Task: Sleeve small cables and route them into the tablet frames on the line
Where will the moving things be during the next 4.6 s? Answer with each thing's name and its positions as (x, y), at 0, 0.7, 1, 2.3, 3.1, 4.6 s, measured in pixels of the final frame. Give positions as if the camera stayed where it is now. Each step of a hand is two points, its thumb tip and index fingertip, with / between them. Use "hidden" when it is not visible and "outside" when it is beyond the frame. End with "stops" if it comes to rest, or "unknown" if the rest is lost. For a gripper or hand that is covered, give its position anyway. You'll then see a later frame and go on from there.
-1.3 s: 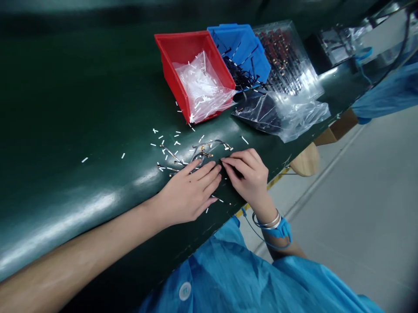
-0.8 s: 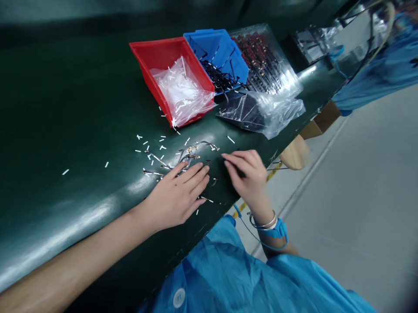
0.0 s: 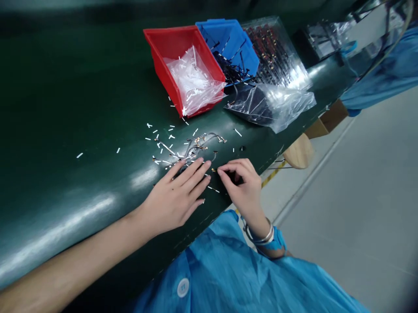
bunch of thin cables with gold connectors: (192, 155) (190, 157) (189, 157) (204, 160) (203, 166) (188, 161)
left hand: (206, 198)/(211, 177) (205, 200)/(210, 177) (205, 198)/(210, 178) (207, 152)/(213, 139) (203, 136)/(203, 137) (225, 192)/(227, 177)
right hand: (223, 167)/(220, 170) (217, 183)/(208, 170) (219, 179)/(210, 170) (227, 140)/(222, 142) (247, 151)/(243, 152) (233, 159)/(229, 162)

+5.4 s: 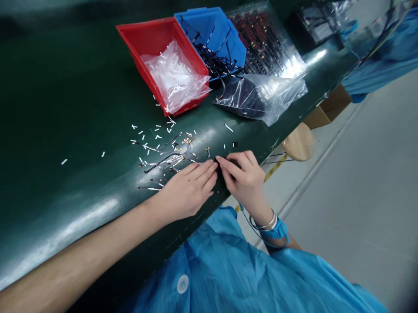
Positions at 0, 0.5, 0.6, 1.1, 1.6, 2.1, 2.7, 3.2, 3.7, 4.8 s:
bunch of thin cables with gold connectors: (176, 162) (176, 160) (175, 160) (175, 159) (175, 160) (175, 160) (176, 160) (175, 159) (174, 159) (186, 171)
left hand: (215, 189)/(217, 173) (213, 190)/(218, 177) (212, 189)/(218, 176) (212, 184)/(214, 168) (212, 184)/(213, 169) (211, 183)/(214, 169) (209, 183)/(213, 168) (208, 183)/(212, 167) (209, 183)/(212, 167) (184, 147)/(190, 146)
right hand: (224, 163)/(214, 160) (242, 143)/(235, 142) (242, 145)/(236, 145) (243, 152)/(240, 151) (245, 151)/(237, 152) (244, 151)/(243, 154) (214, 148)/(213, 153) (212, 152)/(201, 151) (217, 155)/(199, 152) (205, 162)/(201, 161)

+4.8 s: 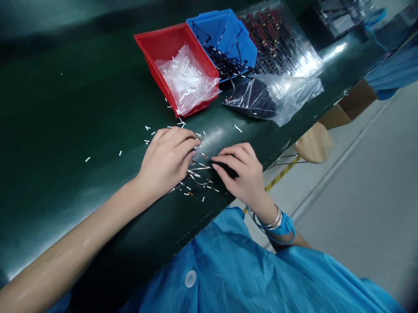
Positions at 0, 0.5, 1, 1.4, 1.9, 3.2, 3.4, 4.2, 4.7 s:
bunch of thin cables with gold connectors: (195, 170) (189, 169) (192, 159) (190, 151) (187, 153) (195, 153) stops
small black sleeve: hidden hidden hidden hidden hidden (243, 145) (238, 147) (212, 146) (208, 145)
left hand: (193, 148)/(199, 146) (184, 156)/(186, 153) (198, 164)/(203, 151) (206, 177)/(207, 161) (205, 178)/(207, 161) (209, 182)/(213, 165) stops
right hand: (214, 162)/(210, 161) (204, 154)/(205, 157) (213, 144)/(205, 139) (216, 140)/(207, 136) (205, 132)/(204, 137) (249, 147)/(243, 148) (240, 147)/(237, 149) (216, 145)/(214, 148) (210, 143)/(208, 147)

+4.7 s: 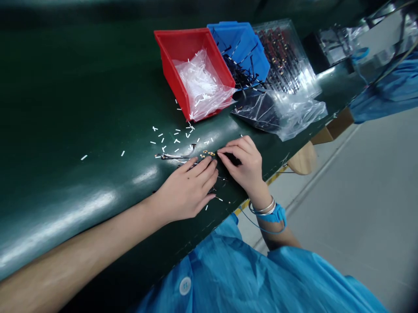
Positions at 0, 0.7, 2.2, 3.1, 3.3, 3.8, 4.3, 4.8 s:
small black sleeve: hidden hidden (244, 166) (244, 166) (245, 165) (240, 164) (215, 156) (214, 157)
right hand: (220, 151)/(217, 155) (225, 160)/(213, 154) (247, 164)/(244, 166) (243, 164)/(245, 166) (245, 164)/(246, 165) (240, 164)/(240, 167) (217, 154)/(215, 158) (223, 163)/(209, 160)

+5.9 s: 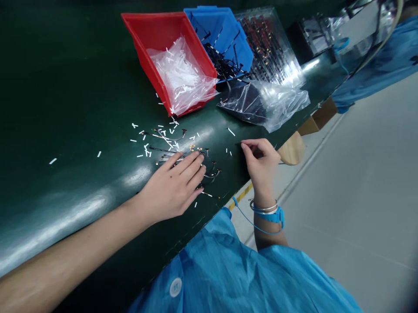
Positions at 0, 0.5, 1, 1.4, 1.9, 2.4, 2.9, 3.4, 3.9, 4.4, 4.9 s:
bunch of thin cables with gold connectors: (185, 153) (184, 153) (184, 154) (184, 154) (181, 154) (183, 154) (192, 158) (196, 162) stops
small black sleeve: (240, 143) (238, 146) (237, 144) (230, 148) (199, 151) hidden hidden hidden hidden hidden hidden
left hand: (203, 187)/(205, 168) (202, 187)/(204, 168) (203, 187)/(204, 168) (203, 186)/(203, 168) (202, 184)/(203, 165) (202, 184)/(203, 164) (197, 180)/(199, 168) (190, 170)/(193, 156) (192, 172)/(193, 153) stops
right hand: (243, 144)/(240, 144) (241, 145)/(241, 150) (239, 144)/(237, 145) (230, 144)/(230, 149) (202, 149)/(198, 153) (205, 156)/(198, 150) (270, 112)/(269, 108) (256, 106)/(257, 105) (255, 130)/(253, 129) (233, 127)/(228, 130) (225, 140)/(223, 142)

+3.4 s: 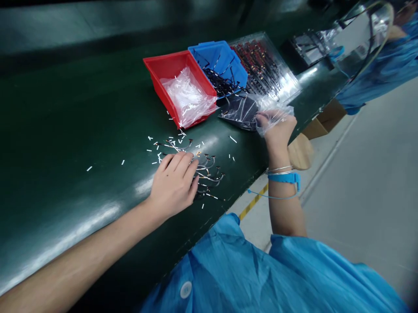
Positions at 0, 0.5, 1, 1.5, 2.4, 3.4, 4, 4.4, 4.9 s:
bunch of thin cables with gold connectors: (202, 167) (203, 168) (202, 167) (202, 167) (201, 167) (193, 164) (195, 164) (201, 165) (203, 166)
right hand: (255, 115)/(256, 115) (253, 137)/(252, 136) (234, 135)/(230, 138) (228, 147)/(226, 148) (225, 150)/(224, 154) (205, 153)/(197, 154) (212, 153)/(196, 155) (234, 144)/(227, 142) (227, 145)/(224, 148)

